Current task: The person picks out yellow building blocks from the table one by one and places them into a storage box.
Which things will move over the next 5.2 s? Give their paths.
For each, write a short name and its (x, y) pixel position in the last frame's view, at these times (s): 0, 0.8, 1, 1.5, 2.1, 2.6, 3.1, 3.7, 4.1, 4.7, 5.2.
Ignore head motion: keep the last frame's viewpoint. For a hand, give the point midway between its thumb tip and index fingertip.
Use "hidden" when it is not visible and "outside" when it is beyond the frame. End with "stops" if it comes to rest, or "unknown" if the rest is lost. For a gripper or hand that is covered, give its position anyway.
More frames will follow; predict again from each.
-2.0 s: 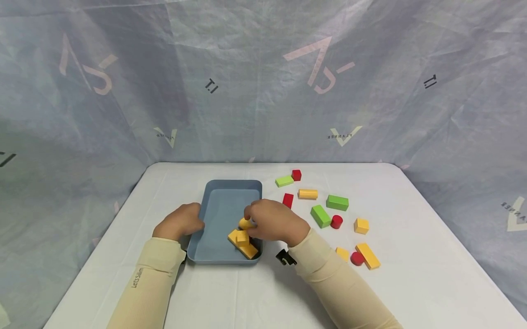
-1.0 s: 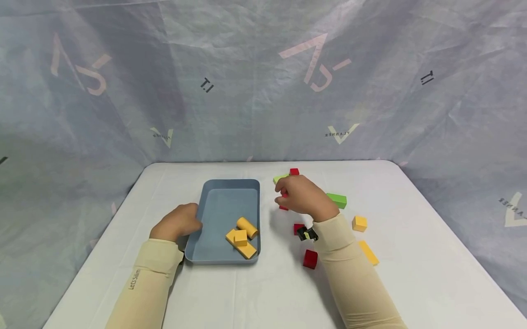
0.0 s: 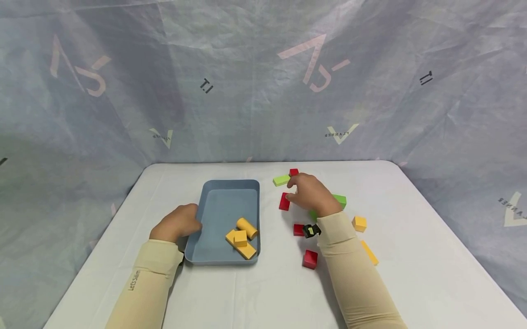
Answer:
yellow cylinder block: (301, 193) (301, 193) (301, 193) (301, 193) (299, 193) (299, 195) (299, 196) (298, 194) (296, 192) (293, 190) (288, 188)
right hand: (288, 193) (292, 194) (292, 194) (293, 196) (294, 196) (296, 199) (296, 200) (297, 197) (296, 195) (291, 194) (288, 191)

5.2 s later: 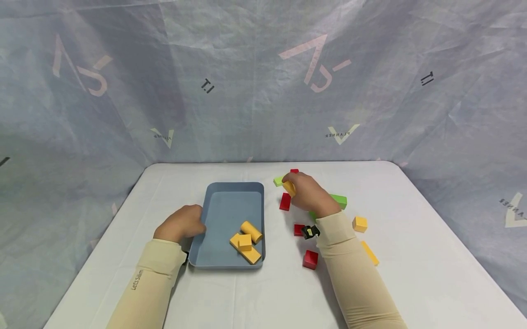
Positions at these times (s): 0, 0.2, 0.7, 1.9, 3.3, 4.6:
blue-gray storage tray: (231, 225) (232, 226) (235, 228) (240, 231) stops
yellow cylinder block: (289, 188) (288, 188) (285, 188) (270, 193) (257, 205) (262, 208)
left hand: (201, 226) (202, 226) (204, 229) (209, 233) stops
right hand: (289, 191) (287, 191) (284, 191) (268, 196) (254, 208) (259, 212)

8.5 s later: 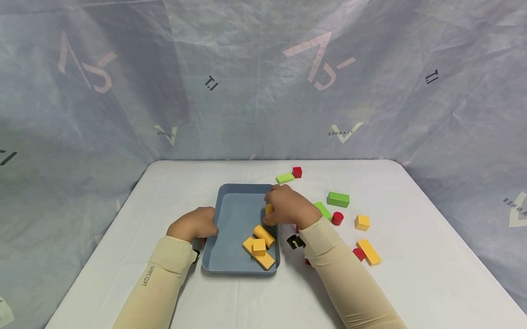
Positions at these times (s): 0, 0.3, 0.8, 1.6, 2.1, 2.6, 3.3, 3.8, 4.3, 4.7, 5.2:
small yellow cube block: (345, 250) (345, 250) (345, 250) (345, 250) (345, 250) (345, 250) (345, 250) (343, 252) (342, 251) (341, 249) (333, 242)
right hand: (266, 214) (266, 210) (270, 207) (296, 211) (319, 214) (331, 221) (335, 249) (341, 258) (343, 255) (339, 250) (330, 244)

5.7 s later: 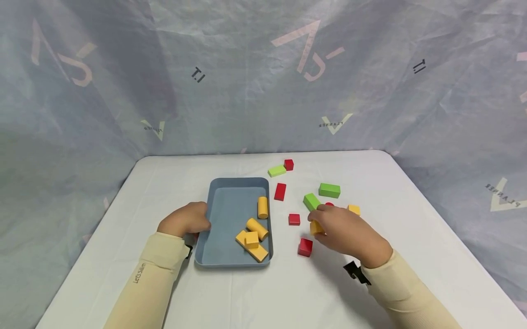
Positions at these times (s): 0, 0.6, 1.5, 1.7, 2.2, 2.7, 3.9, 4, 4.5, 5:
small yellow cube block: (317, 228) (302, 217) (287, 212) (283, 211) (270, 207) (263, 203) (253, 210) stops
right hand: (316, 231) (300, 221) (285, 216) (281, 214) (270, 211) (259, 209) (252, 212) stops

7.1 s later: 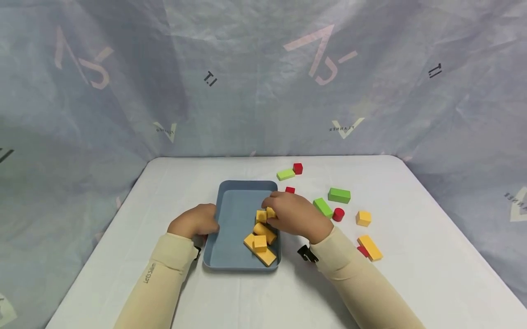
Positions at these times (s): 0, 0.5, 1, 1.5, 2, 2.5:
right hand: (267, 218) (278, 220) (297, 219) (314, 219) (322, 222) (331, 222)

